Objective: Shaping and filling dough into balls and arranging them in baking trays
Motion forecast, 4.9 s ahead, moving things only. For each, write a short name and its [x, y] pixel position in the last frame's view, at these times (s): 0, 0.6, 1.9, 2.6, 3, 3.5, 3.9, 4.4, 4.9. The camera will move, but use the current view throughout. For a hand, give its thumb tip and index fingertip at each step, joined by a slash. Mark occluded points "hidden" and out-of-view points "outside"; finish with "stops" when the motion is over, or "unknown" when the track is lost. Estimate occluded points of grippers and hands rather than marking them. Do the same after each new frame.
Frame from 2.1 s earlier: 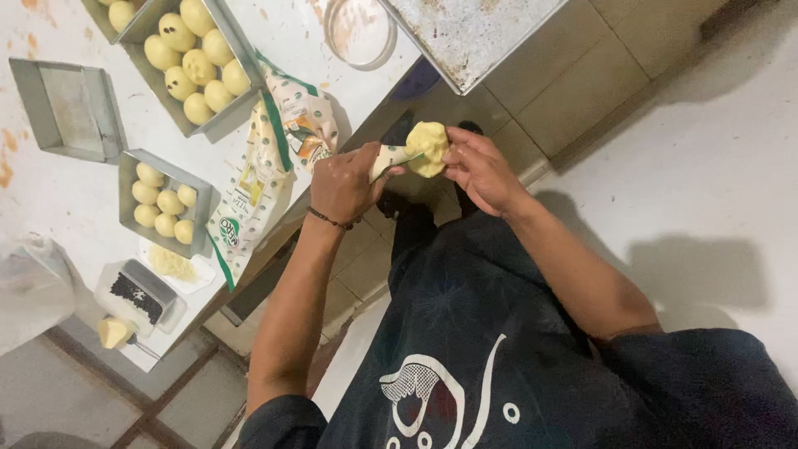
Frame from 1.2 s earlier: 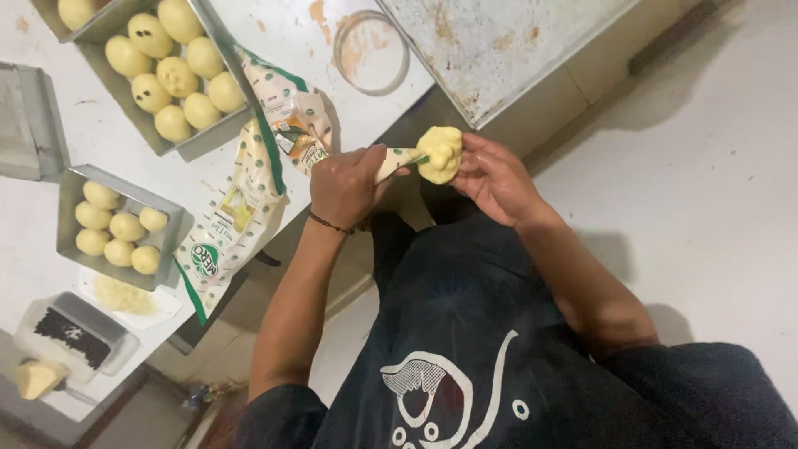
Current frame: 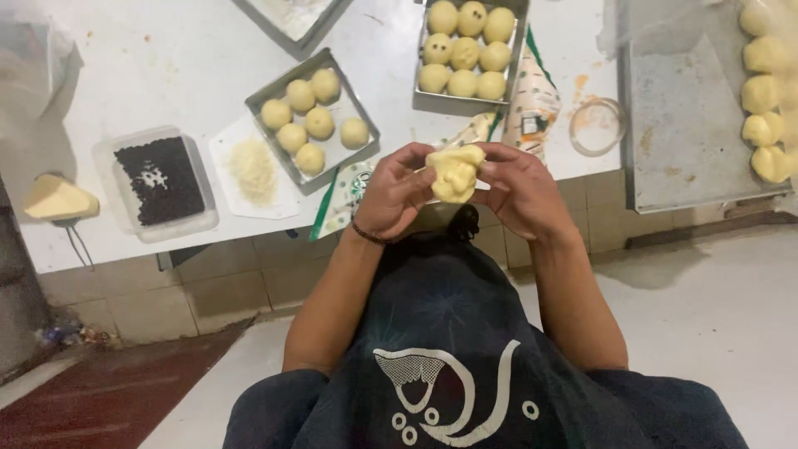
pale yellow filled dough ball: [454, 173] [345, 171] [329, 145] [333, 169] [334, 187] [325, 180] [322, 177] [314, 188] [296, 200]
left hand: [433, 168]/[440, 152] [319, 163]/[327, 151] [313, 155]/[320, 139] [321, 192]/[330, 159] [325, 182]/[322, 168] [324, 186]/[322, 185] [305, 195]/[310, 185] [307, 199]/[293, 171] [294, 207]/[290, 194]
right hand: [481, 168]/[467, 150] [362, 163]/[362, 152] [332, 159]/[339, 134] [345, 177]/[375, 140] [346, 194]/[363, 147] [339, 184]/[345, 140] [315, 207]/[316, 94] [328, 192]/[327, 173] [301, 203]/[293, 191]

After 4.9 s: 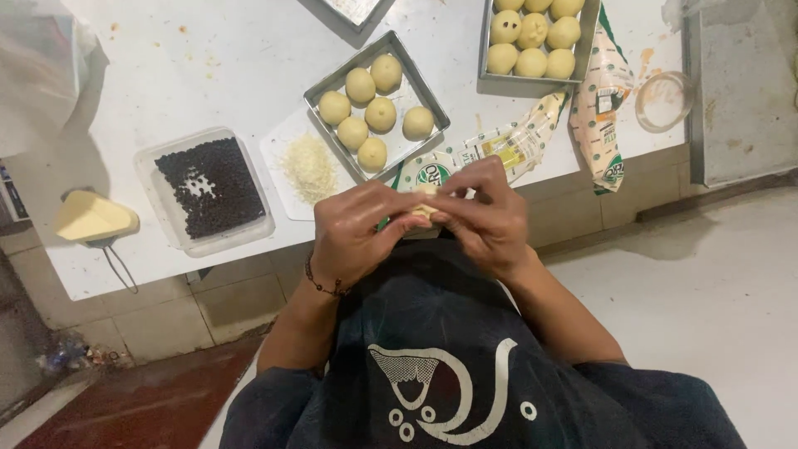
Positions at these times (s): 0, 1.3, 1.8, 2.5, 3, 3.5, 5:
pale yellow filled dough ball: [424, 207] [525, 216] [469, 221] [430, 219] [395, 141] [382, 140] [397, 138]
left hand: [430, 215]/[427, 202] [522, 226]/[529, 222] [465, 233]/[467, 228] [432, 233]/[424, 227] [322, 200]/[323, 185] [294, 198]/[290, 186] [407, 142]/[391, 135]
right hand: [432, 210]/[424, 198] [553, 161]/[464, 164] [503, 165]/[429, 167] [453, 168]/[394, 186] [394, 154]/[389, 102] [386, 150]/[353, 92] [414, 129]/[405, 119]

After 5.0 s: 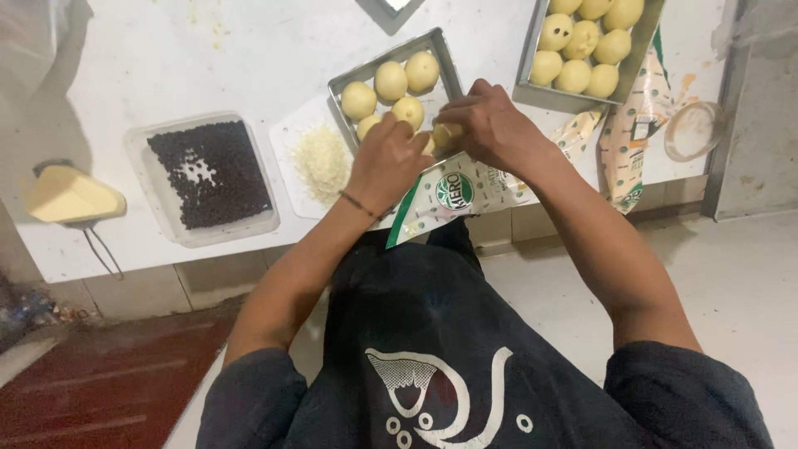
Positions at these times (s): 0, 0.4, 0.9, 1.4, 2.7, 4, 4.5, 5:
pale yellow filled dough ball: hidden hidden hidden hidden hidden [715, 245] [761, 255] [705, 257]
left hand: [438, 152]/[421, 142] [399, 135]/[396, 138] [407, 78]/[407, 63] [410, 91]/[400, 65] [660, 230]/[659, 215] [716, 256]/[715, 230] [779, 275]/[753, 226] [702, 267]/[684, 206]
right hand: [447, 139]/[439, 127] [450, 130]/[463, 134] [436, 101]/[434, 98] [428, 108]/[428, 97] outside [695, 255]/[722, 219] [767, 257]/[763, 221] [695, 263]/[764, 224]

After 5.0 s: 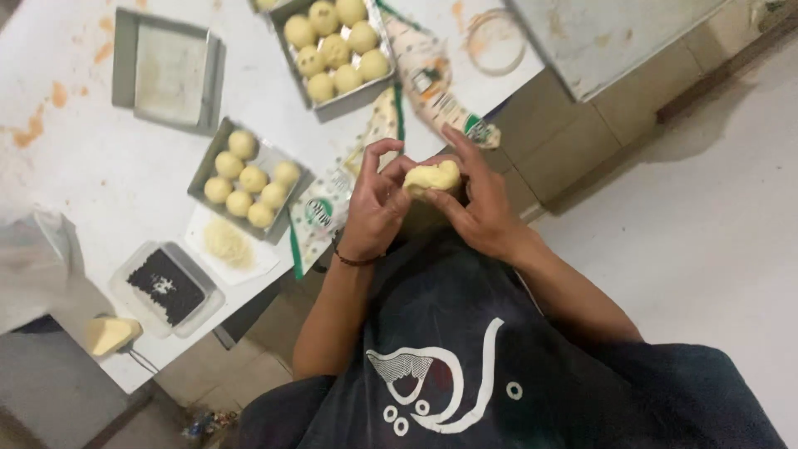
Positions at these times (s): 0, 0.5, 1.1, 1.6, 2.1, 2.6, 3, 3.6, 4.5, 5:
pale yellow filled dough ball: [431, 178] [333, 263] [362, 248] [435, 227] [503, 193] [557, 179] [528, 170] [530, 158] [554, 130] [550, 125]
dotted piping bag with orange label: [426, 77] [426, 77] [426, 77] [426, 77] [426, 77] [429, 74] [436, 69] [456, 95] [467, 101] [461, 103]
left hand: [414, 192]/[399, 146] [324, 272]/[310, 235] [359, 277]/[346, 222] [437, 253]/[436, 247] [505, 188]/[504, 177] [463, 112]/[462, 113] [480, 124]/[490, 104] [501, 164]/[506, 116] [536, 145]/[516, 138] [524, 139]/[509, 134]
right hand: [430, 188]/[452, 124] [336, 253]/[337, 226] [370, 243]/[372, 237] [456, 213]/[440, 212] [504, 193]/[500, 178] [569, 168]/[557, 167] [537, 159]/[528, 158] [544, 145]/[532, 143] [574, 123]/[550, 114] [571, 116]/[544, 109]

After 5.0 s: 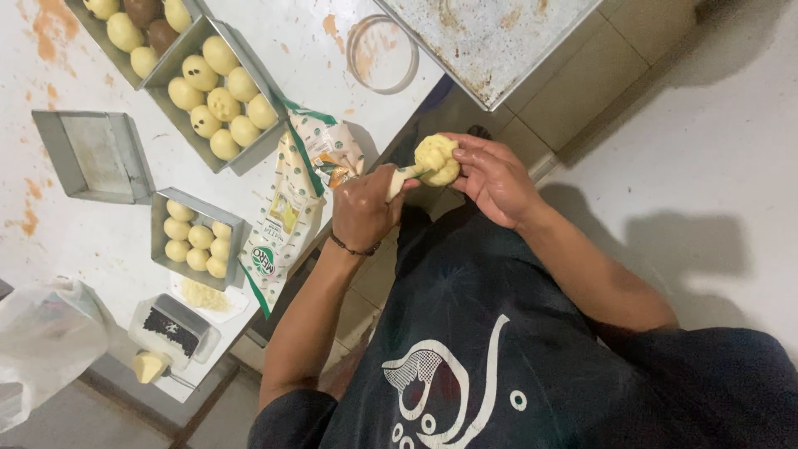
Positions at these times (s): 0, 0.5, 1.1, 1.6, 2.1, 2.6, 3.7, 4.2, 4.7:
pale yellow filled dough ball: [436, 160] [458, 135] [381, 194] [275, 276] [239, 298] [227, 306] [202, 296] [195, 338] [176, 360]
dotted piping bag with orange label: [333, 157] [313, 133] [320, 149] stops
left hand: [412, 180]/[395, 177] [393, 131]/[365, 119] [356, 190]/[360, 179] [242, 273]/[254, 265] [221, 299]/[227, 287] [204, 306]/[208, 295] [202, 315]/[210, 289] [199, 339]/[192, 327] [183, 366]/[179, 364]
right hand: [451, 151]/[433, 138] [487, 124]/[465, 110] [391, 178]/[376, 153] [280, 276]/[271, 222] [243, 297]/[237, 251] [235, 305]/[231, 260] [214, 320]/[203, 299] [208, 337]/[177, 317] [194, 353]/[153, 333]

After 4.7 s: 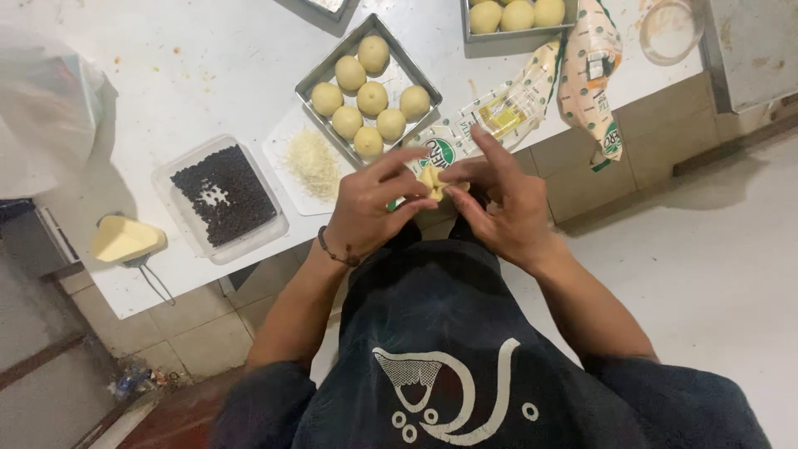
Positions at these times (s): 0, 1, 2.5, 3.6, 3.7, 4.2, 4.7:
pale yellow filled dough ball: [431, 185] [430, 178] [440, 183] [416, 184] [416, 176] [414, 156] [383, 78]
left hand: [437, 196]/[426, 193] [434, 184]/[426, 180] [425, 196]/[431, 194] [400, 184]/[408, 186] [404, 183]/[408, 182] [406, 160]/[409, 154] [276, 172]/[275, 164]
right hand: [449, 188]/[477, 126] [431, 200]/[427, 162] [503, 173]/[444, 128] [449, 128]/[369, 149] [455, 122]/[383, 119] [422, 148]/[399, 144] [391, 86]/[354, 32]

